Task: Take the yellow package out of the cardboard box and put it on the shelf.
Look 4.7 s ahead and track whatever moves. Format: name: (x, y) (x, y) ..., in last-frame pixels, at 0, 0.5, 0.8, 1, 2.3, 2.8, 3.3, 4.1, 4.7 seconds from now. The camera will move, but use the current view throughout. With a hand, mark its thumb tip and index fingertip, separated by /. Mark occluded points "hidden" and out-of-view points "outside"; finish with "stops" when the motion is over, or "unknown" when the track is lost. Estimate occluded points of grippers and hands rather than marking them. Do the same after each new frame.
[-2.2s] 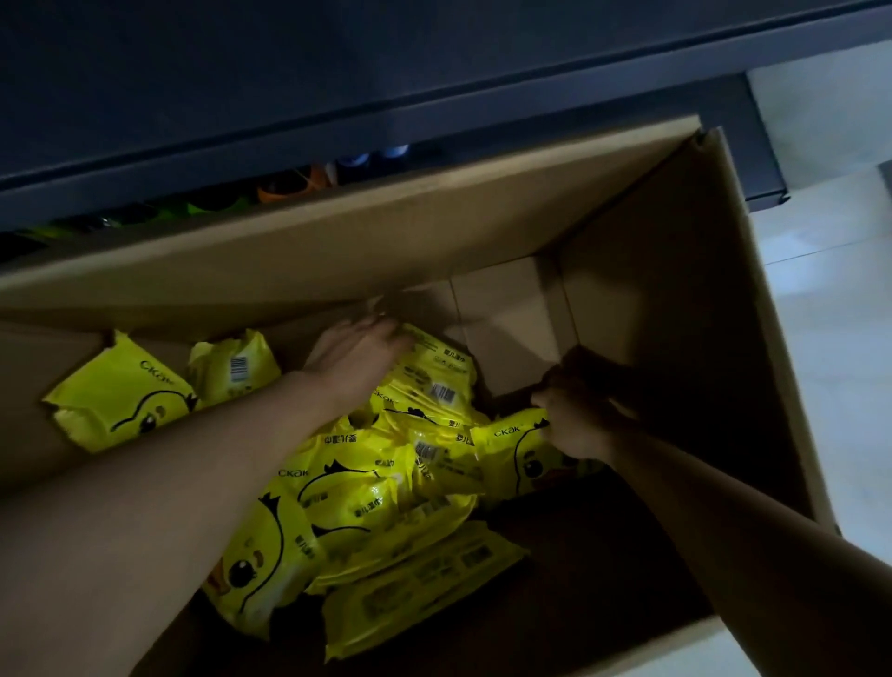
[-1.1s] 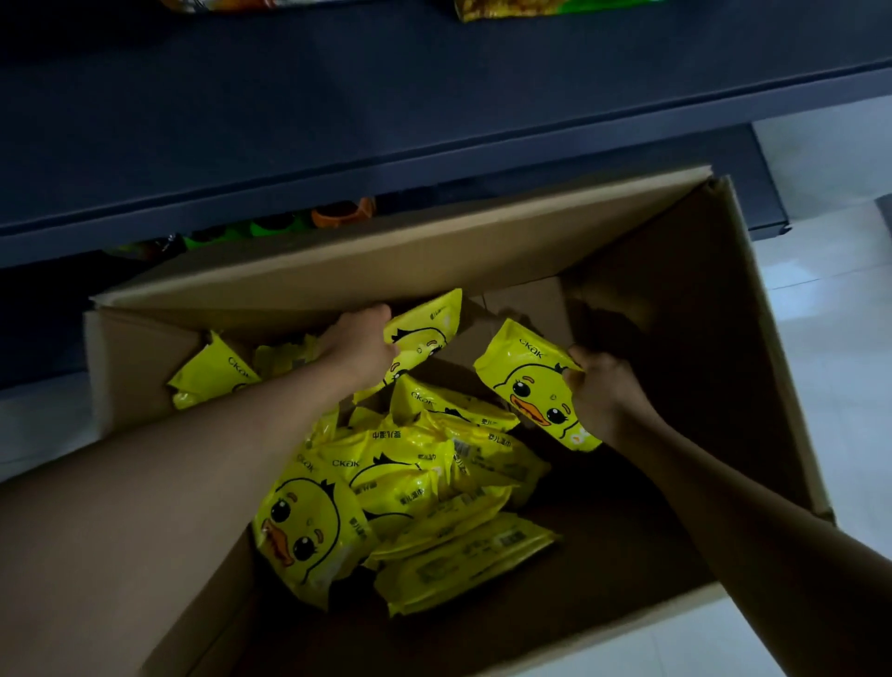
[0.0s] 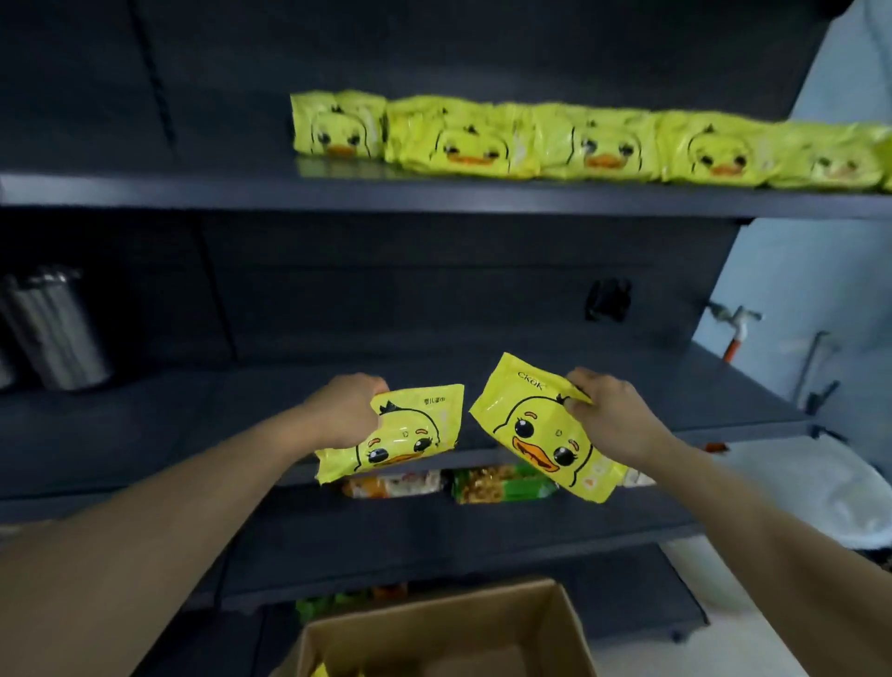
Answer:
yellow duck wipes package: (394, 433) (329, 220) (218, 104) (174, 76) (345, 141) (346, 137) (333, 129) stops
yellow duck wipes package: (546, 429) (529, 198) (411, 73) (346, 60) hidden hidden hidden hidden hidden
left hand: (376, 416)/(392, 405) (292, 185)/(317, 178) (165, 60)/(196, 57) (128, 35)/(153, 30) (324, 114)/(336, 110) (313, 102)/(320, 78) (406, 127)/(412, 96) (398, 488)/(400, 472) (359, 675)/(363, 664)
right hand: (568, 396)/(567, 406) (552, 143)/(546, 156) (426, 14)/(419, 29) (353, 2)/(343, 5) (425, 73)/(414, 32) (417, 90)/(427, 45) (484, 150)/(494, 100) (492, 517)/(493, 480) outside

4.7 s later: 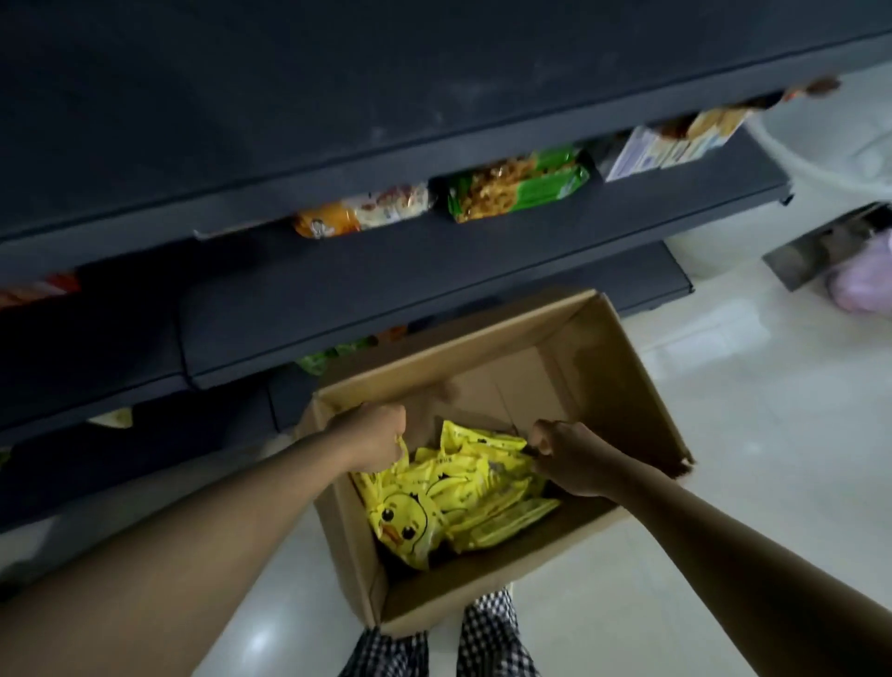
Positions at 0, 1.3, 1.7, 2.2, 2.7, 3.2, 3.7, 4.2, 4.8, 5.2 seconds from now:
yellow duck wipes package: (488, 510) (535, 458) (554, 420) (561, 411) (575, 377) (813, 123) hidden hidden hidden hidden
yellow duck wipes package: (505, 525) (505, 525) (568, 483) (532, 461) (480, 427) (430, 301) hidden hidden hidden hidden
left hand: (401, 444)/(400, 430) (491, 512)/(480, 491) (530, 513)/(538, 477) (483, 468)/(492, 466) (416, 412)/(431, 399) (214, 221)/(317, 212) unknown
right hand: (532, 461)/(532, 441) (556, 431)/(546, 430) (581, 399)/(567, 401) (591, 396)/(577, 400) (615, 352)/(593, 354) outside/(870, 53) unknown

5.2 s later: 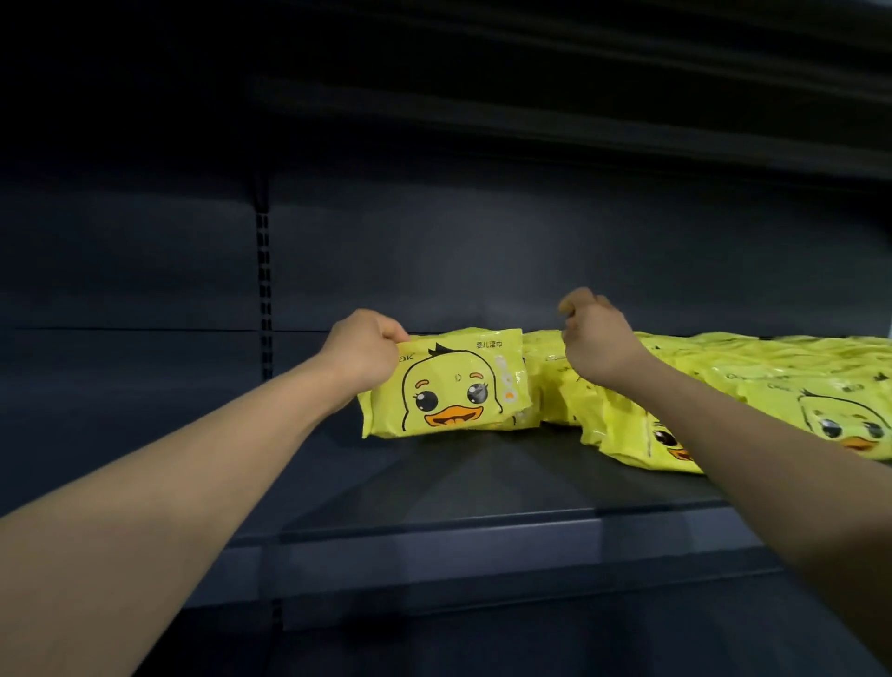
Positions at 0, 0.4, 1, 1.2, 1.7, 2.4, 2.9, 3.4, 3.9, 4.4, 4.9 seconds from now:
yellow duck wipes package: (446, 384) (491, 395) (457, 379) stops
left hand: (375, 350)/(412, 346) (442, 367)/(462, 353) (550, 427)/(553, 393) (653, 548)/(661, 512) outside outside outside outside outside outside outside
right hand: (571, 328)/(565, 307) (620, 371)/(623, 342) (703, 476)/(704, 416) (771, 594)/(755, 514) outside outside outside outside outside outside outside

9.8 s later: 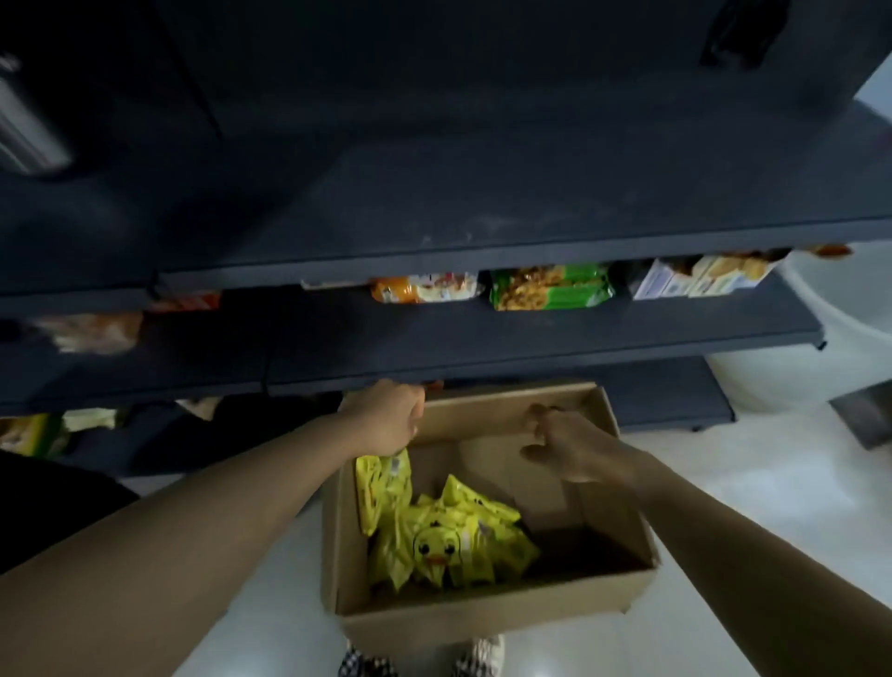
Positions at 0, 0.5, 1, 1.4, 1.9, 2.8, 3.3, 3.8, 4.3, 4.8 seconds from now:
yellow duck wipes package: (439, 542) (439, 542) (429, 537) (423, 554) (523, 498) (538, 482) (525, 488) (516, 492) stops
yellow duck wipes package: hidden hidden hidden (418, 514) (467, 541) (481, 501) (465, 512) (464, 512) (447, 521) (453, 511)
left hand: (415, 421)/(419, 418) (409, 494)/(411, 492) (407, 490)/(413, 481) (410, 491)/(414, 483) (443, 515)/(462, 509) (438, 499)/(454, 499) (452, 491)/(442, 464) (435, 507)/(424, 494) (442, 488)/(448, 462) (436, 502)/(436, 500)
right hand: (518, 448)/(524, 427) (488, 522)/(497, 515) (441, 536)/(452, 500) (442, 552)/(442, 535) (542, 493)/(544, 480) (555, 484)/(558, 471) (544, 488)/(544, 480) (535, 491)/(537, 478) (533, 497)/(532, 481) (530, 497)/(528, 493)

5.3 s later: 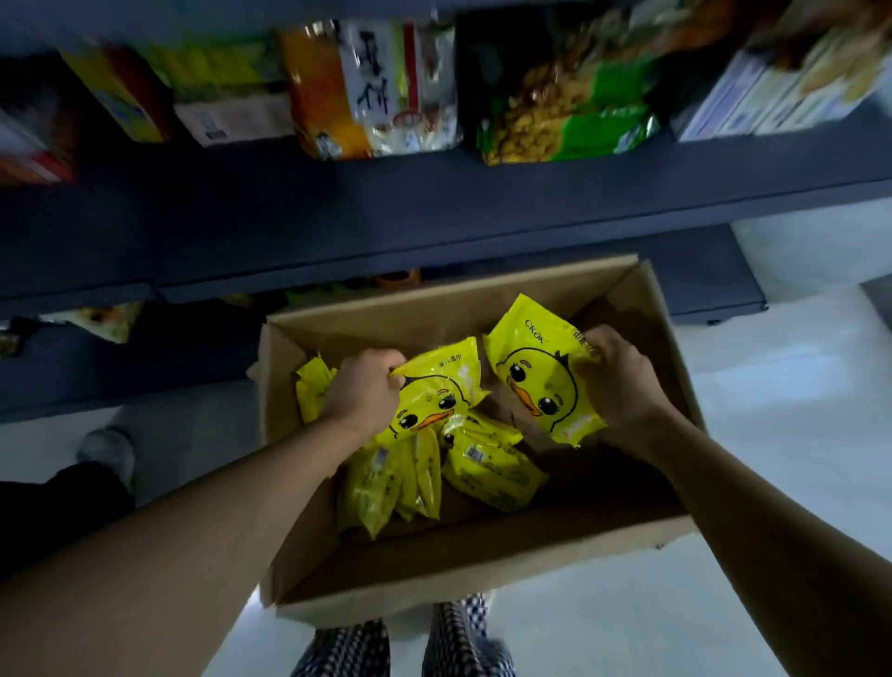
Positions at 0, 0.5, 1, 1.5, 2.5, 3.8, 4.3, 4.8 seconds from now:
yellow duck wipes package: (544, 371) (740, 33) hidden hidden hidden hidden hidden hidden
yellow duck wipes package: (425, 394) (339, 134) hidden hidden hidden hidden hidden hidden
left hand: (398, 371)/(406, 371) outside unknown
right hand: (581, 358)/(572, 351) outside unknown

